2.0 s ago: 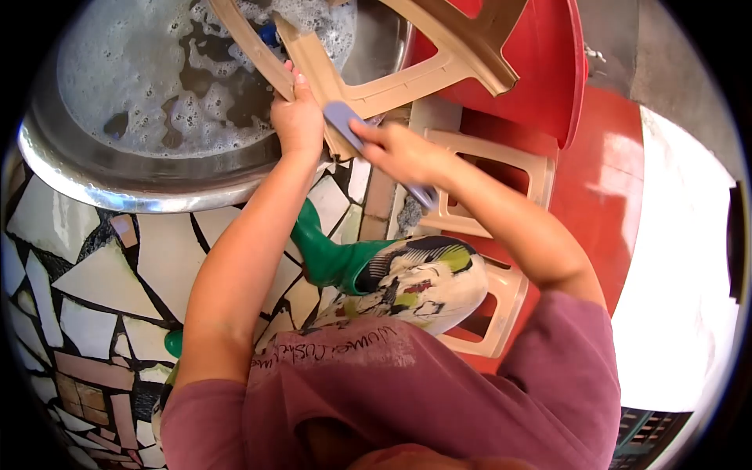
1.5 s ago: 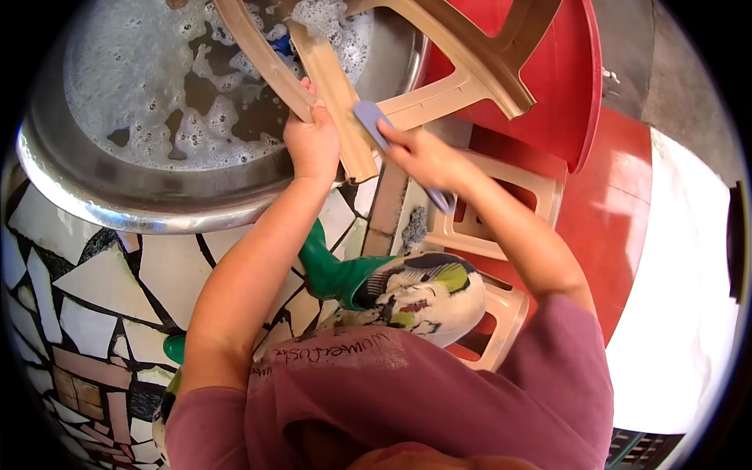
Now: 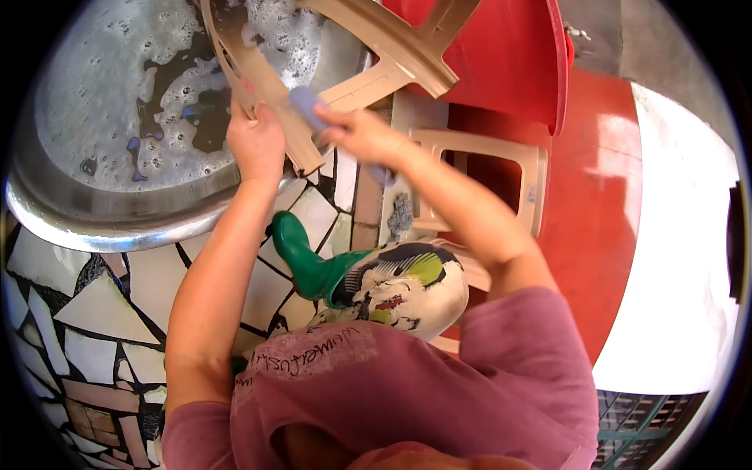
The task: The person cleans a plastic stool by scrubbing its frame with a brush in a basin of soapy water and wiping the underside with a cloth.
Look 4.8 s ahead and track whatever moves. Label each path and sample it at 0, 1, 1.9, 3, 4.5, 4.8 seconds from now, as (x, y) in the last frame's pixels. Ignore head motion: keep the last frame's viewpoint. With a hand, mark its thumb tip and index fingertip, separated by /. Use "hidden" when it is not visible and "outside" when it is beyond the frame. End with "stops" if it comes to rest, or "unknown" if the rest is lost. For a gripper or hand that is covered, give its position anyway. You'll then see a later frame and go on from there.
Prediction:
tan plastic stool: (323, 53) (277, 35) (274, 60) (290, 78) outside outside
lavender scrub brush: (337, 133) (338, 112) (345, 157) (331, 160) (256, 90) (221, 43)
left hand: (258, 100)/(246, 81) (178, 84)/(194, 115) (230, 87)/(202, 77) (238, 94)/(219, 74) (240, 78)/(218, 59) (238, 72)/(216, 54)
right hand: (328, 134)/(323, 112) (338, 118)/(330, 89) (347, 154)/(316, 139) (325, 159)/(301, 136) (246, 76)/(236, 63) (209, 23)/(208, 19)

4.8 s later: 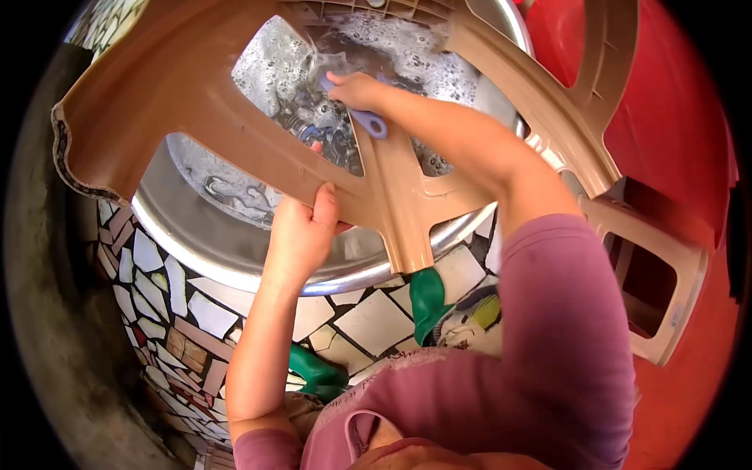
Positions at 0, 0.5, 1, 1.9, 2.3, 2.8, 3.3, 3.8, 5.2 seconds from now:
tan plastic stool: (341, 88) (338, 82) (347, 84) (410, 100) (405, 127) (350, 159) (392, 131) (397, 97) (415, 213)
lavender scrub brush: (350, 103) (376, 124) (412, 107) (507, 207) (497, 204) (462, 256) (530, 215) (519, 215) (457, 240)
left hand: (328, 178)/(315, 146) (329, 179)/(318, 149) (331, 180)/(320, 144) (333, 183)/(328, 143) (305, 181)/(307, 162) (164, 127)/(174, 104) (178, 149)/(182, 104) (406, 188)/(382, 157) (354, 211)/(322, 176)
right hand: (330, 86)/(334, 77) (358, 111)/(355, 94) (385, 98)/(389, 97) (495, 215)/(483, 180) (483, 211)/(480, 176) (450, 261)/(443, 216) (524, 208)/(521, 173) (512, 208)/(510, 168) (427, 239)/(415, 209)

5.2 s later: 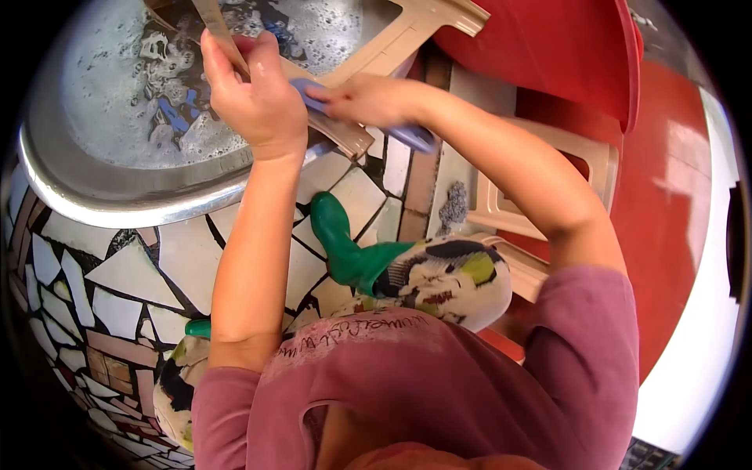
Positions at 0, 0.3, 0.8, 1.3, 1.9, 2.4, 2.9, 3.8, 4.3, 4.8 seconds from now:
tan plastic stool: (323, 41) (318, 15) (308, 35) (239, 12) (228, 20) (256, 14) (317, 38) (312, 1) (274, 25) (250, 40)
lavender scrub brush: (358, 114) (310, 82) (330, 98) (247, 53) (317, 99) (303, 85) (373, 122) (460, 28) (452, 71) (433, 106)
left hand: (262, 38)/(231, 20) (253, 41)/(224, 25) (253, 43)/(232, 30) (237, 50)/(211, 37) (221, 64)/(185, 48) (229, 57)/(192, 39) (250, 48)/(230, 24) (235, 56)/(212, 25) (116, 36)/(122, 25) (81, 54)/(90, 47)
right hand: (328, 113)/(310, 96) (279, 75)/(260, 67) (312, 92)/(288, 77) (223, 50)/(218, 49) (300, 89)/(277, 79) (281, 78)/(261, 65) (361, 124)/(342, 103) (442, 14)/outside (437, 65)/(425, 45) (418, 96)/(400, 73)

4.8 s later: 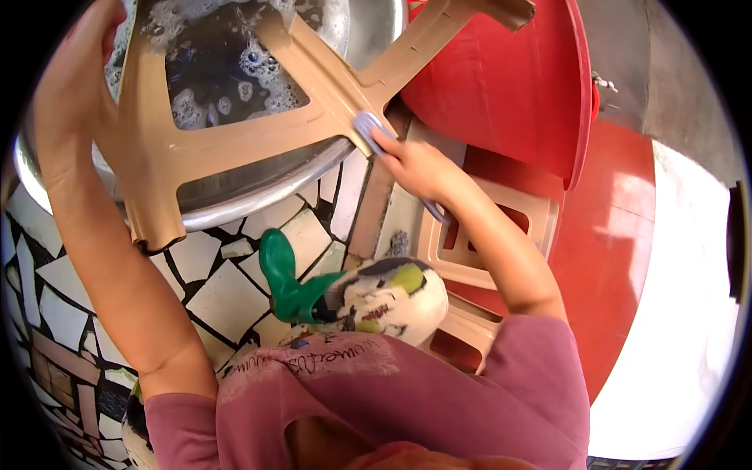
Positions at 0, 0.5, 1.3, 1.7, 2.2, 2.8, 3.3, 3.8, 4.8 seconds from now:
tan plastic stool: (253, 70) (222, 40) (177, 65) (209, 20) outside (301, 6) (344, 26) (176, 8) outside
lavender scrub brush: (397, 164) (401, 159) (413, 156) (331, 36) (346, 67) (258, 65) (435, 115) (366, 90) (365, 85)
right hand: (386, 153)/(373, 129) (383, 151)/(374, 128) (405, 162)/(394, 133) (323, 42)/(321, 34) (331, 67)/(320, 51) (256, 74)/(246, 57) (432, 126)/(447, 88) (380, 78)/(372, 58) (384, 81)/(359, 64)

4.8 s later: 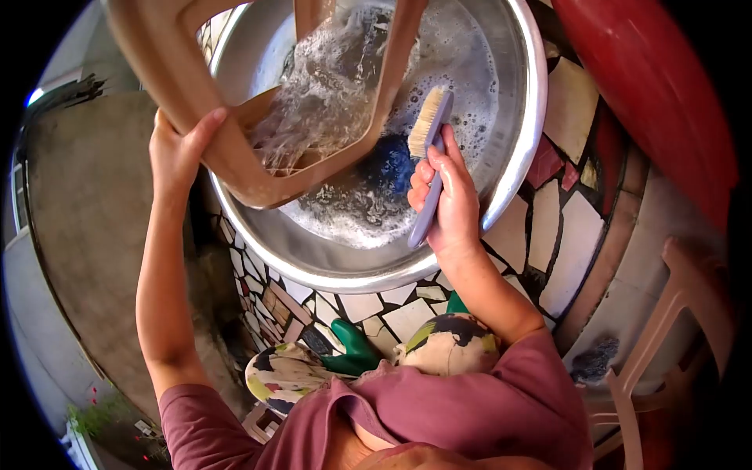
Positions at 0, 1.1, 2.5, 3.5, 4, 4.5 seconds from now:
tan plastic stool: (276, 76) (210, 243) (295, 208) (314, 198) stops
lavender scrub brush: (430, 162) (391, 271) (375, 206) (374, 198) (355, 219) (369, 224)
left hand: (219, 109)/(192, 100) (238, 289)/(211, 242) (291, 289)/(267, 272) (297, 288)/(283, 270) stops
right hand: (433, 154)/(438, 128) (390, 285)/(381, 236) (373, 215)/(382, 204) (374, 207)/(380, 198) (353, 229)/(357, 220) (365, 226)/(374, 218)

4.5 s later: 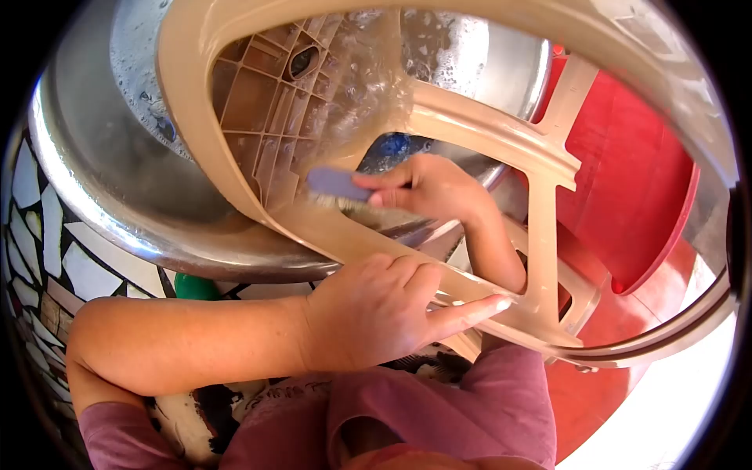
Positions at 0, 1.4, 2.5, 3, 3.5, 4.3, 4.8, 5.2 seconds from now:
tan plastic stool: (411, 153) (553, 195) (439, 113) (433, 122) (447, 136) (488, 135) (492, 110) (505, 125)
lavender scrub brush: (367, 190) (462, 189) (435, 293) (354, 187) (358, 157) (381, 156) (389, 136) (366, 156)
left hand: (439, 316)/(500, 300) (622, 163)/(527, 94) (353, 238)/(341, 198) (347, 259)/(369, 218) (360, 265)/(385, 227) (364, 270)/(394, 235) (359, 260)/(389, 225) (363, 256)/(383, 223)
right hand: (375, 195)/(366, 181) (463, 195)/(469, 169) (438, 312)/(426, 278) (354, 195)/(350, 182) (358, 158)/(362, 159) (374, 152)/(381, 147) (389, 110)/(396, 107) (362, 158)/(362, 153)

